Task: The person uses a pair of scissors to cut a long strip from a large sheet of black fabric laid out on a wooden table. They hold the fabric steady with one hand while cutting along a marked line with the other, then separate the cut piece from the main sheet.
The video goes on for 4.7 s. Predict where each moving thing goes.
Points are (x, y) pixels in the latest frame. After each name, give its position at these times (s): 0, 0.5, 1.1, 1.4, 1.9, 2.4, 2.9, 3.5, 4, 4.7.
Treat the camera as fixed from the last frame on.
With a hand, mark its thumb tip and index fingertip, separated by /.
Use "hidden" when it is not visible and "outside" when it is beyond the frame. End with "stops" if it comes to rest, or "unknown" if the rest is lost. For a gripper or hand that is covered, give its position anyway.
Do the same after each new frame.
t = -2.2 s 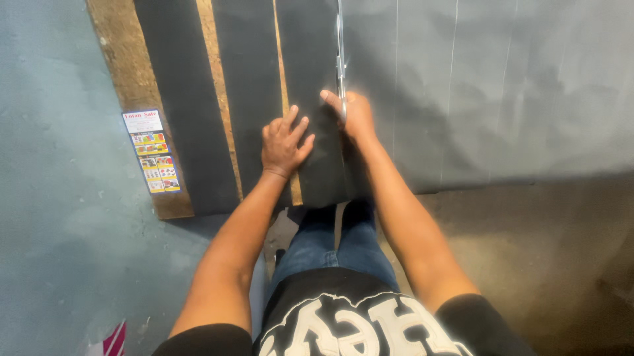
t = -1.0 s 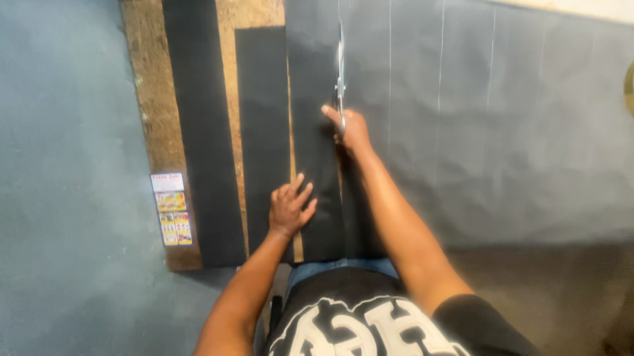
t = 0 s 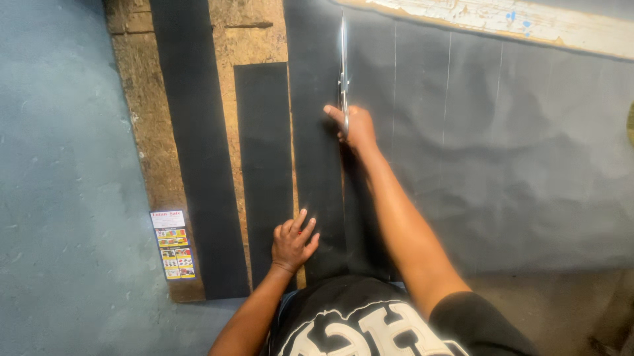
large silver scissors: (344, 82) (345, 69) (345, 51) (345, 40) (345, 29) (347, 34) (413, 53) outside outside (374, 63)
long white wooden ruler: (500, 22) (500, 22) (500, 22) (500, 22) (500, 22) (500, 22) (500, 22) outside outside outside
right hand: (325, 107)/(339, 121) (325, 96)/(340, 111) (326, 75)/(340, 93) (326, 65)/(339, 83) (326, 54)/(339, 73) (331, 59)/(342, 77) (409, 90)/(426, 91) outside outside (366, 100)/(398, 105)

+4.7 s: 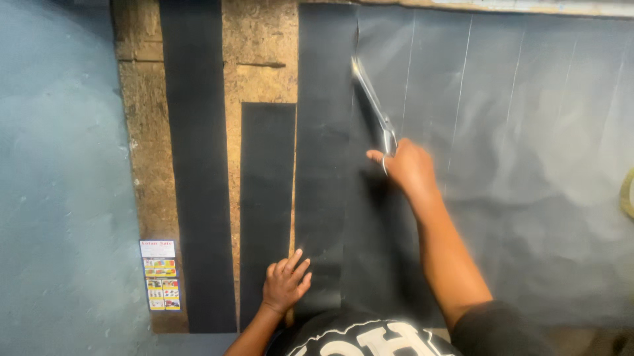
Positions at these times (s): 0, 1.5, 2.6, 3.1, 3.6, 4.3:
large silver scissors: (380, 117) (358, 111) (361, 77) (362, 65) (360, 64) (375, 104)
right hand: (370, 153)/(400, 159) (359, 136)/(361, 152) (348, 103)/(354, 116) (347, 92)/(354, 104) (348, 94)/(356, 108) (363, 139)/(368, 151)

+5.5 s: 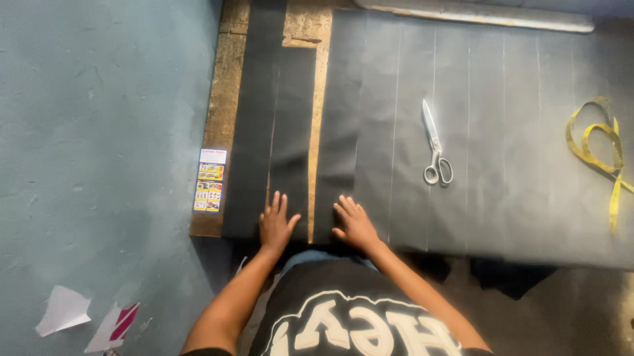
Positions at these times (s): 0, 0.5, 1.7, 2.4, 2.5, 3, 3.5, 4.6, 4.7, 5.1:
long black fabric strip: (340, 124) (334, 119) (325, 135) (330, 153) (331, 154) (320, 166) (289, 194) (290, 127) stops
short black fabric strip: (292, 140) (291, 126) (290, 150) (295, 203) stops
left hand: (299, 215)/(285, 196) (298, 145)/(286, 126) (315, 242)/(307, 240) (298, 240)/(283, 222) (298, 240)/(283, 222) (297, 239)/(285, 221) (288, 235)/(289, 230) (277, 233)/(279, 239) (279, 232)/(280, 238) (272, 235)/(265, 230)
right hand: (334, 231)/(335, 205) (313, 216)/(317, 191) (294, 220)/(295, 191) (326, 189)/(343, 183) (321, 183)/(332, 183) (335, 220)/(332, 215) (279, 190)/(272, 181) (291, 154)/(297, 140) (298, 167)/(307, 153) (340, 239)/(340, 225)

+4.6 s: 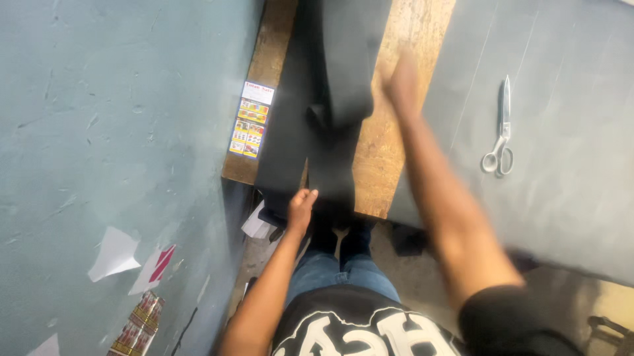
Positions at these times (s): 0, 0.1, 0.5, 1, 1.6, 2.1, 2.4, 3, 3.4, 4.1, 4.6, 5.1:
left hand: (314, 192)/(315, 197) (315, 190)/(315, 196) (310, 193)/(302, 186) (336, 203)/(331, 189) (342, 208)/(337, 195) (351, 208)/(336, 190) (357, 213)/(338, 192) (348, 204)/(338, 197) (345, 199)/(336, 192) (345, 203)/(338, 195) (352, 207)/(340, 192) (353, 204)/(344, 192)
right hand: (359, 110)/(369, 94) (359, 126)/(371, 111) (381, 211)/(384, 196) (408, 243)/(409, 231) (459, 288)/(458, 276) (525, 348)/(524, 340) outside/(516, 350) (519, 328)/(518, 320) (498, 304)/(495, 295) (503, 195)/(509, 185) (486, 173)/(502, 160) (491, 165)/(499, 164)

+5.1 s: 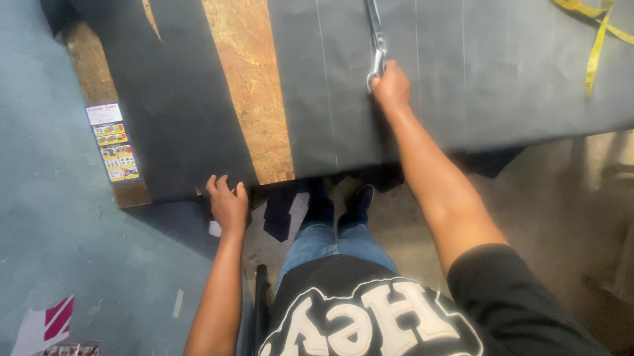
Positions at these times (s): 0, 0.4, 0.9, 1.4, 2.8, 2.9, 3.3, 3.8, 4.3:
large silver scissors: (378, 43) (383, 82) (379, 168) (369, 207) (341, 186) (340, 187) (339, 186) (338, 182) (336, 168)
left hand: (239, 185)/(227, 177) (236, 185)/(222, 177) (234, 184)/(221, 177) (291, 197)/(282, 194) (307, 191)/(304, 196) stops
right hand: (377, 78)/(386, 73) (379, 115)/(381, 117) (376, 205)/(375, 198) (370, 233)/(376, 241) (332, 213)/(338, 217) (331, 212)/(339, 218) (328, 211)/(339, 222) (326, 207)/(337, 216) (323, 189)/(335, 201)

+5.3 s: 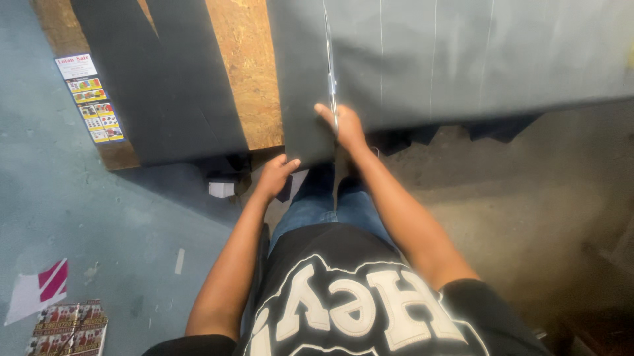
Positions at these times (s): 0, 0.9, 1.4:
large silver scissors: (332, 84) (328, 50) (326, 26)
right hand: (315, 107)/(329, 122) (312, 74)/(328, 91) (307, 55)/(324, 74)

